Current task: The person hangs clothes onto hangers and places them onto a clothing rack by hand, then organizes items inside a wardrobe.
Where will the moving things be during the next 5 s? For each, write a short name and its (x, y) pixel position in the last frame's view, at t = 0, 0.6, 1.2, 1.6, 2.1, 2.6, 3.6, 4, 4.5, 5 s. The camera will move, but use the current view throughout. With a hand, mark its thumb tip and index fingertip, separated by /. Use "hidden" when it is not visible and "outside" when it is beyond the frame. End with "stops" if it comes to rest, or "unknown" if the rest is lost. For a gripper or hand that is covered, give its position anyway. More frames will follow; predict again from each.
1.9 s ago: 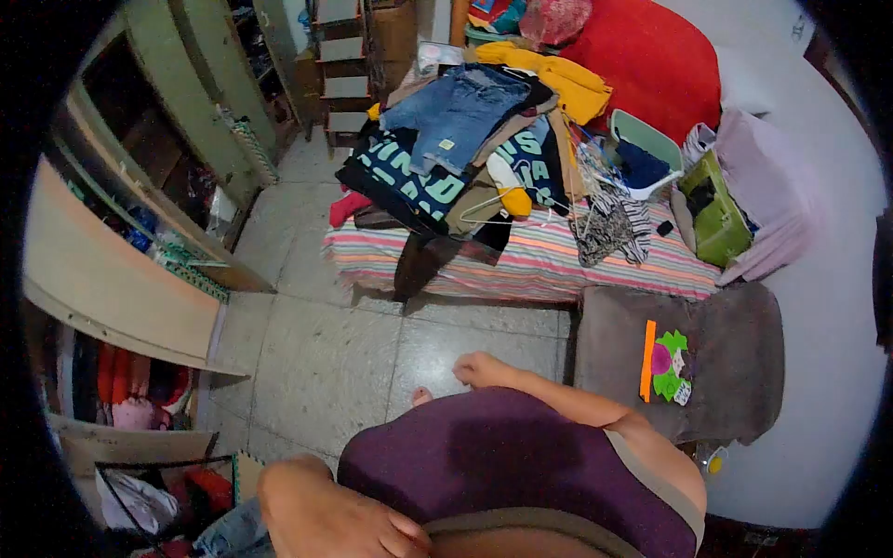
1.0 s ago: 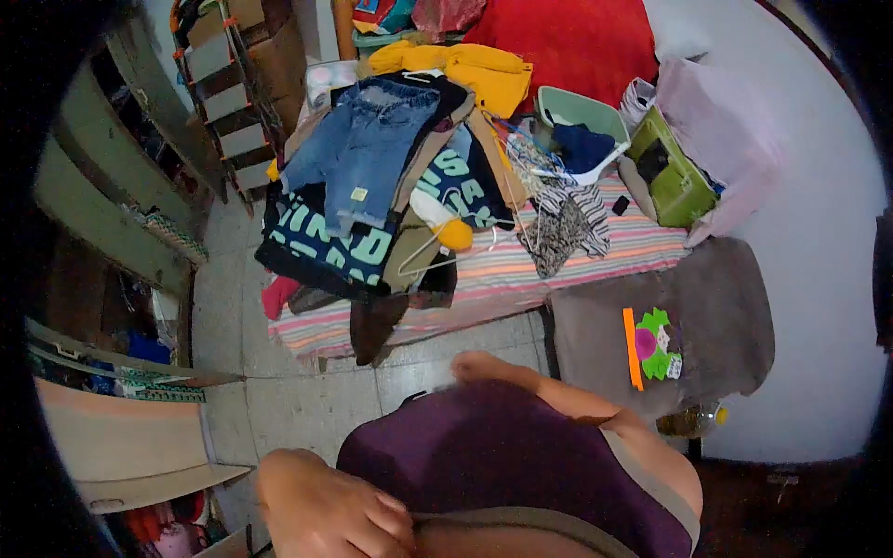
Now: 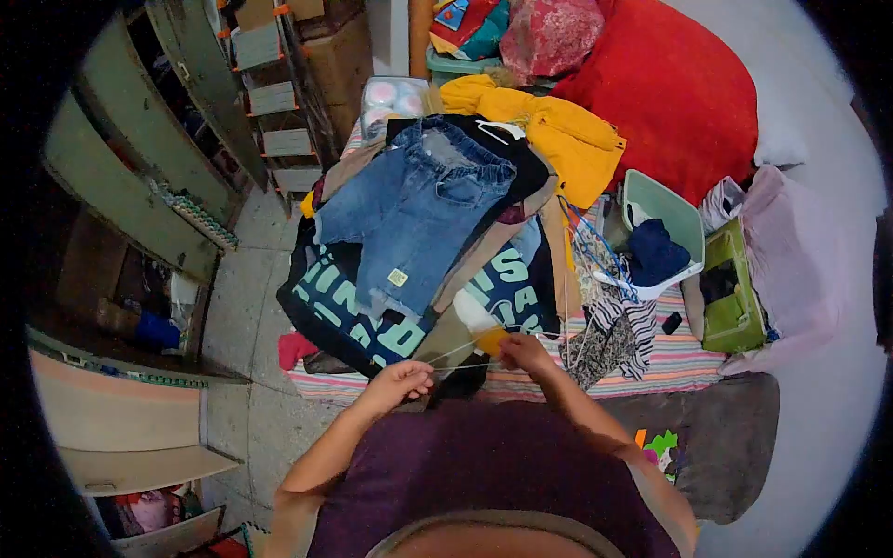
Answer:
blue denim shorts: (416, 212) (416, 212) (432, 232) (437, 279) (432, 287) (440, 279) (500, 312) (490, 310) stops
black embroidered top on a white hanger: (513, 160) (513, 160) (513, 160) (513, 160) (513, 160) (513, 160) (513, 160) (513, 160) (438, 194) (447, 182)
left hand: (425, 376)/(431, 371) (427, 398)/(429, 394) (442, 383)/(443, 377) (462, 365)/(464, 360) (461, 373)/(463, 369) (464, 370)/(466, 366) (470, 362)/(471, 358) (468, 366)/(471, 363) stops
right hand: (502, 347)/(499, 349) (472, 230)/(468, 237) (494, 281)/(494, 300) (534, 300)/(535, 302) (530, 267)/(532, 272) (518, 278)/(513, 278) (587, 261)/(591, 263) (553, 194)/(551, 196) (533, 163)/(534, 168) (499, 156)/(500, 155)

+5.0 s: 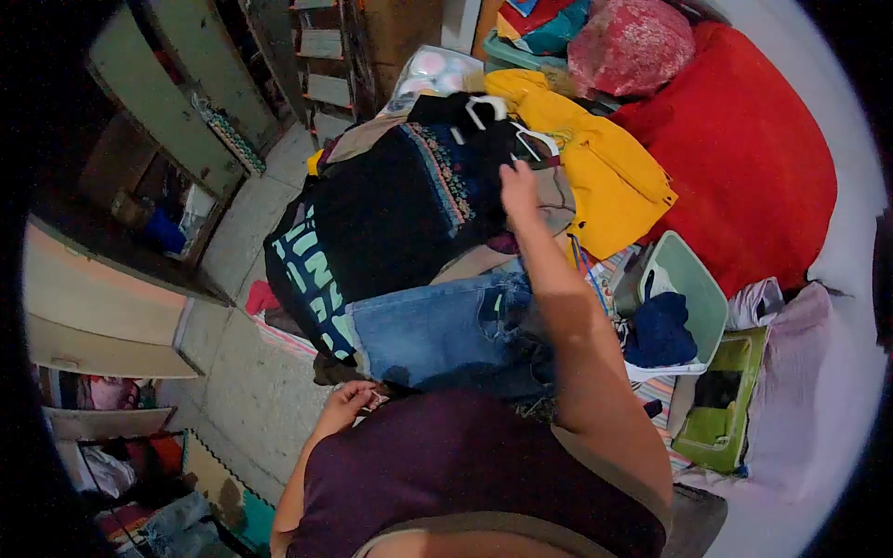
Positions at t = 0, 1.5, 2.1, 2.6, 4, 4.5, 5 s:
black embroidered top on a white hanger: (433, 181) (133, 361) (123, 464) (117, 505) hidden hidden hidden
left hand: (368, 392)/(375, 386) (285, 496)/(289, 488) outside outside unknown
right hand: (501, 169)/(506, 167) (86, 281)/(93, 270) unknown

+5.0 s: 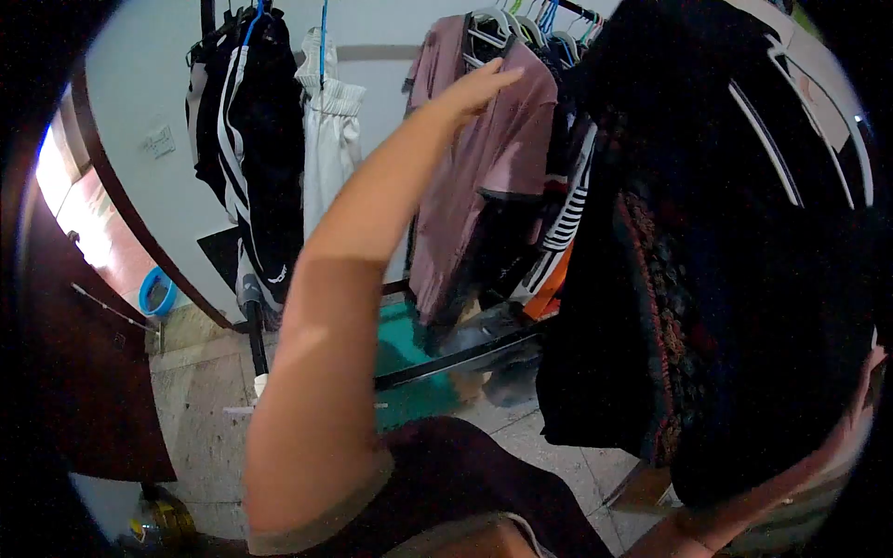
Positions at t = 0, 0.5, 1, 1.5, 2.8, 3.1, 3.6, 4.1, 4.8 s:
black embroidered top on a white hanger: (691, 265) (631, 228) (622, 215) (601, 198) (425, 170) (459, 212) (463, 241) (445, 155) (439, 129)
pink T-shirt on a hanger: (481, 153) (407, 173) stops
white shorts on a blue hanger: (332, 153) (308, 192) (320, 168) (322, 178) (322, 209) stops
left hand: (523, 75)/(499, 64) (323, 31)/(306, 9) (301, 56)/(290, 49) (294, 39)/(296, 45) outside outside/(463, 11) (495, 28)/(494, 7) (340, 195)/(345, 182) (301, 326)/(305, 314)
right hand: (861, 356)/(863, 332) (833, 255)/(826, 229) (831, 242)/(822, 215) (790, 130)/(768, 111) (517, 136)/(519, 129) (579, 184)/(575, 181) (609, 209)/(601, 209) (576, 42)/(571, 55) (513, 40)/(520, 46)

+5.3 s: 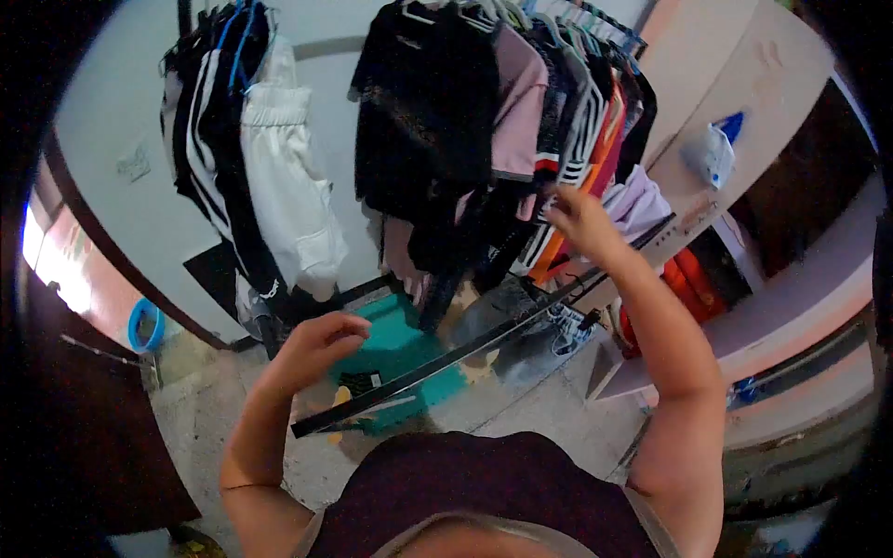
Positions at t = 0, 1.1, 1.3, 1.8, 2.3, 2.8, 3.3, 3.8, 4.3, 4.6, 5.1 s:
left hand: (357, 344)/(362, 328) outside outside outside outside outside outside outside unknown
right hand: (548, 214)/(549, 200) outside outside outside outside unknown

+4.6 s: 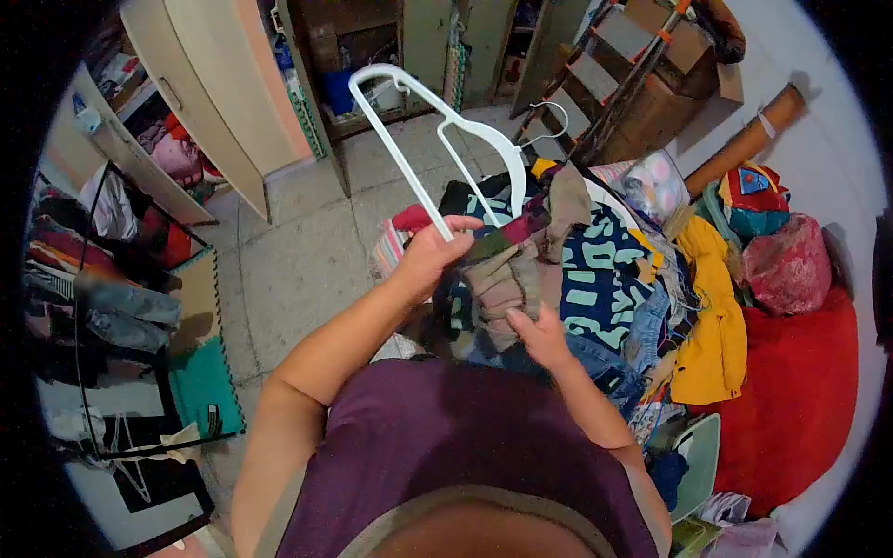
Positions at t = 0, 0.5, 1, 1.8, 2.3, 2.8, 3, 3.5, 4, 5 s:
dark floral top with beige lining: (509, 272) (474, 294) (455, 286) (448, 268) (414, 251) (333, 255) (324, 276) (265, 253) (224, 268) (182, 398)
white plastic hanger: (453, 153) (522, 172) (478, 138) (595, 136) (449, 271) (387, 293) (388, 251) (307, 206) (227, 228) (116, 363)
left hand: (471, 238)/(479, 228) (462, 268)/(464, 275) (422, 249)/(407, 222) (387, 220)/(394, 209) (357, 205)/(378, 191) (221, 235)/(224, 212) (198, 267)/(198, 249) (232, 365)/(229, 345) (119, 366)/(90, 357) (74, 394)/(71, 386)
right hand: (509, 315)/(507, 300) (504, 225)/(471, 236) (530, 201)/(489, 205) (643, 193)/(615, 176) (517, 231)/(490, 243) (404, 238)/(408, 252) (354, 229)/(380, 227) (229, 192)/(247, 204) (145, 227)/(158, 236) (171, 361)/(182, 356)

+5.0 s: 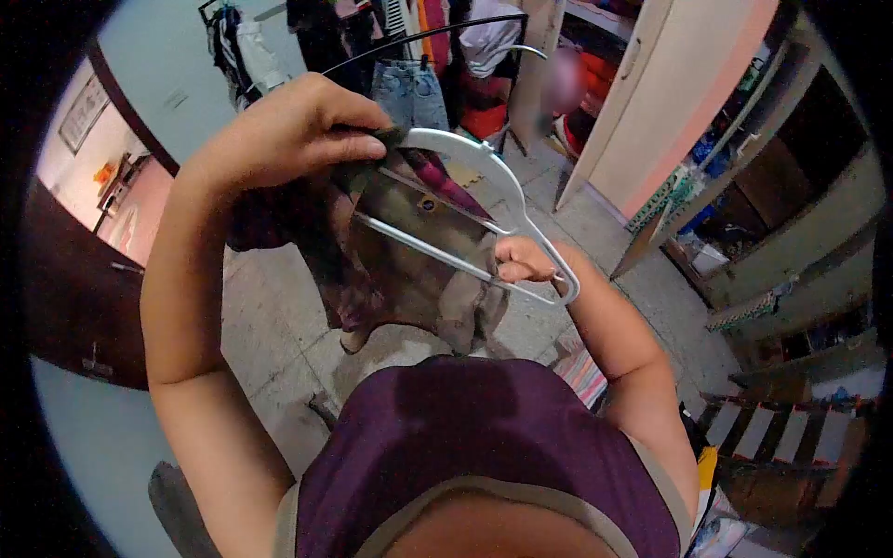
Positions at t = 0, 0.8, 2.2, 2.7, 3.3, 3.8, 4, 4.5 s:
dark floral top with beige lining: (398, 244) (419, 241) (422, 234) (406, 236) (439, 214) (449, 226) (443, 213) (423, 243)
white plastic hanger: (446, 202) (405, 165) (392, 130) (384, 141) (442, 122) (438, 112) (434, 118) (416, 173)
left hand: (377, 154)/(377, 133) (322, 180)/(319, 161) (310, 150)/(306, 133) (306, 162)/(302, 148) (358, 128)/(351, 114) (361, 122)/(354, 109) (357, 127)/(347, 112) (338, 178)/(336, 164)
right hand: (486, 283)/(488, 283) (469, 263)/(469, 226) (407, 267)/(409, 236) (467, 248)/(471, 239) (558, 136)/(571, 86) (446, 261)/(445, 231) (455, 241)/(455, 208) (575, 190)/(565, 176)

